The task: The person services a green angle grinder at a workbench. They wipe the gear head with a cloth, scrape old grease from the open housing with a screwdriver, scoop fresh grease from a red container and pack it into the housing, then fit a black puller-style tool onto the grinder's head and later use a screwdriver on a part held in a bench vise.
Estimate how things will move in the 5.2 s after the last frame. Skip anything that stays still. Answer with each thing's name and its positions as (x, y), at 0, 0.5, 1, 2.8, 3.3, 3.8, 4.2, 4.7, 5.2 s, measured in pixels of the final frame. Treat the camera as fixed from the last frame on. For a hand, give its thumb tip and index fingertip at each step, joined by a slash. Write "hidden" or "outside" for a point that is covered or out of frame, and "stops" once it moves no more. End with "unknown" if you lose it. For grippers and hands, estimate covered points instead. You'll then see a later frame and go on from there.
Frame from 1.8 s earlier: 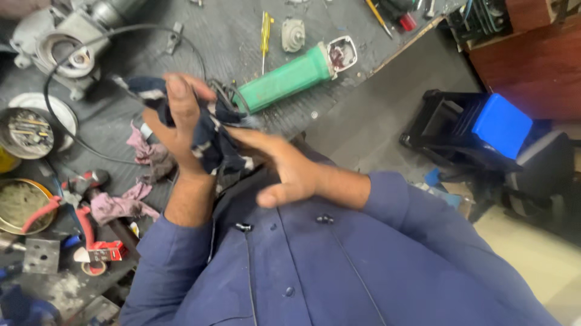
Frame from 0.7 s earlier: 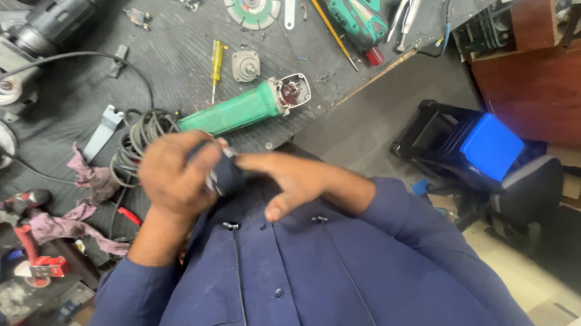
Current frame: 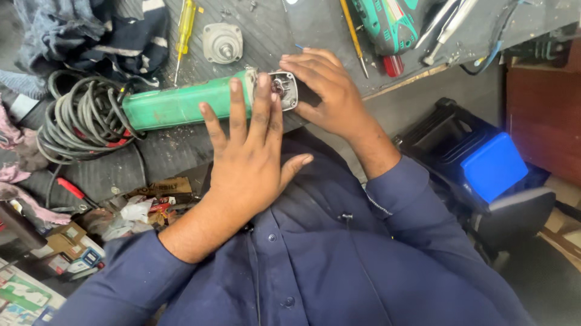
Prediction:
metal gear and bearing plate assembly: (222, 43) (222, 43) hidden (244, 93) (234, 104) (213, 110) (206, 140) (159, 170) (143, 156)
black gear puller: hidden hidden hidden hidden hidden hidden (224, 79) (93, 182) (189, 145)
left hand: (305, 159)/(271, 99) (297, 180)/(278, 136) (217, 60)/(249, 31) (218, 125)/(175, 68) (208, 175)/(153, 130) (192, 176)/(128, 138) (166, 204)/(108, 149) (100, 230)/(53, 172) (116, 202)/(57, 166)
right hand: (287, 100)/(282, 63) (286, 105)/(283, 62) (283, 122)/(291, 63) unknown

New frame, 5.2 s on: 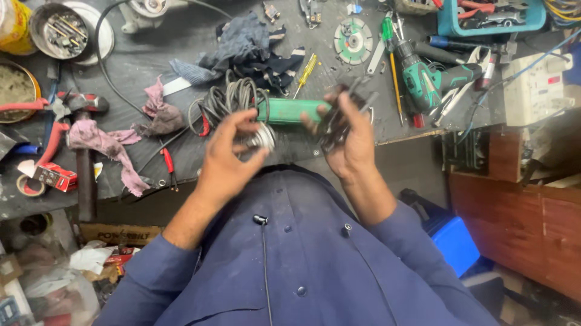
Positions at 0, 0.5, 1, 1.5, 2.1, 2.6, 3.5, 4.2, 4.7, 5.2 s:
metal gear and bearing plate assembly: (262, 139) (321, 33) stops
black gear puller: (341, 116) (355, 123) (369, 140) (372, 140) (373, 144) (378, 135) (353, 129) (294, 132) (277, 153) (271, 134)
left hand: (266, 151)/(255, 112) (334, 112)/(346, 94) (364, 141)/(349, 137) (368, 142)/(354, 139) (365, 148)/(352, 146) (366, 148)/(356, 142) (337, 127)/(321, 132) (274, 104)/(280, 104) (254, 119)/(262, 114) (215, 108)/(255, 104)
right hand: (349, 100)/(336, 98) (334, 141)/(336, 121) (360, 155)/(357, 136) (367, 149)/(361, 132) (372, 149)/(363, 135) (375, 146)/(369, 126) (347, 133)/(341, 116) (286, 143)/(290, 150) (289, 121)/(260, 145) (271, 127)/(265, 125)

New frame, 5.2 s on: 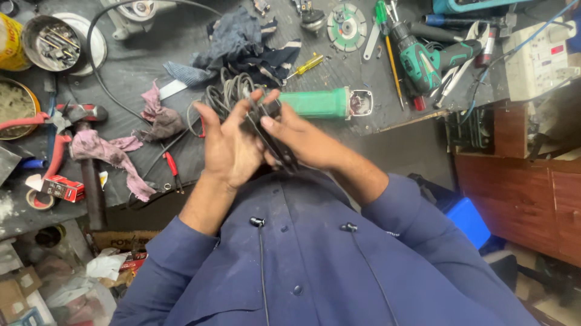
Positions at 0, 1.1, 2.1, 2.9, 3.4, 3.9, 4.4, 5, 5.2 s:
metal gear and bearing plate assembly: (312, 21) (332, 93) (334, 126) (336, 140) (338, 139) (340, 140) (341, 138) (337, 136) (336, 140)
black gear puller: (270, 129) (251, 75) (362, 101) (387, 115) (390, 115) (413, 114) (399, 119) (389, 118) (384, 117)
left hand: (212, 107)/(252, 99) (250, 69)/(232, 57) (371, 97)/(356, 99) (379, 111)/(361, 102) (389, 117)/(354, 119) (411, 116)/(390, 103) (390, 121)/(375, 114) (381, 115)/(364, 113) (375, 106)/(360, 102)
right hand: (270, 121)/(263, 119) (332, 110)/(323, 66) (340, 140)/(351, 99) (345, 156)/(341, 121) (348, 156)/(346, 116) (350, 156)/(346, 121) (354, 154)/(353, 116) (349, 153)/(346, 117) (347, 155)/(343, 121)

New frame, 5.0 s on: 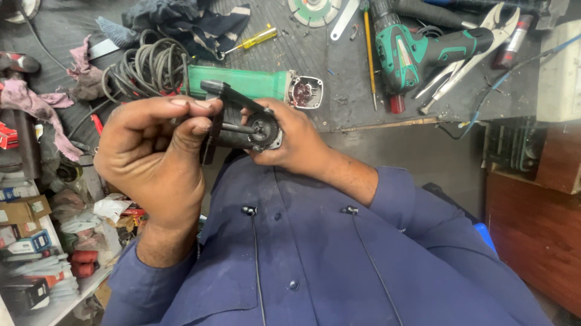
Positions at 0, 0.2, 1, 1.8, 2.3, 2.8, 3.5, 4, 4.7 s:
black gear puller: (223, 122) (219, 119) (233, 114) (229, 112) (226, 117) (224, 124) (222, 128) stops
left hand: (199, 117)/(179, 111) (193, 103)/(175, 95) (211, 108)/(198, 84) (208, 100)/(187, 89) (203, 106)/(184, 93) (199, 116)/(179, 100) (198, 120)/(172, 107) (194, 120)/(170, 107) (192, 122)/(169, 107)

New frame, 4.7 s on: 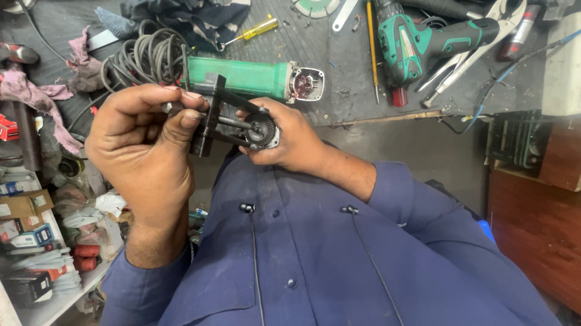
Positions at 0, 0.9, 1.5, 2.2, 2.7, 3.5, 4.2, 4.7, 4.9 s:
metal gear and bearing plate assembly: (261, 131) (230, 147) (85, 223) outside outside outside outside outside outside
black gear puller: (220, 119) (173, 151) outside outside outside outside outside outside outside
left hand: (193, 110)/(169, 94) (144, 176)/(119, 131) outside outside outside outside outside outside outside
right hand: (246, 154)/(243, 111) (220, 169)/(208, 127) (83, 241)/(55, 215) outside outside outside outside outside outside

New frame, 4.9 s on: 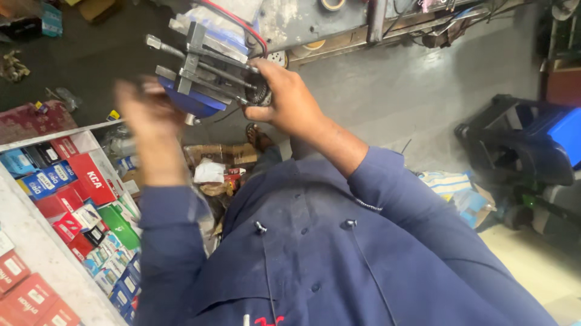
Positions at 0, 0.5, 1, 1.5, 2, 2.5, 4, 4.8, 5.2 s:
metal gear and bearing plate assembly: (258, 90) (266, 100) (273, 91) (277, 81) (283, 78) (335, 73) stops
long yellow-shaft screwdriver with green handle: hidden hidden hidden hidden hidden hidden hidden (405, 54) (227, 123)
steel bench vise handle: hidden hidden (232, 127) (237, 124) (230, 118) (284, 113) stops
left hand: (106, 67)/(142, 65) (232, 147)/(224, 161) (295, 132)/(284, 129) (281, 108)/(274, 101) (278, 111)/(270, 106) (341, 140)/(342, 126) outside (466, 71)/(484, 52) (297, 159)/(269, 152)
right hand: (250, 110)/(252, 62) (248, 110)/(251, 64) (249, 110)/(252, 60) (260, 114)/(263, 64) (261, 110)/(264, 65) (376, 125)/(378, 115) outside (538, 53)/(556, 51) (382, 91)/(381, 73)

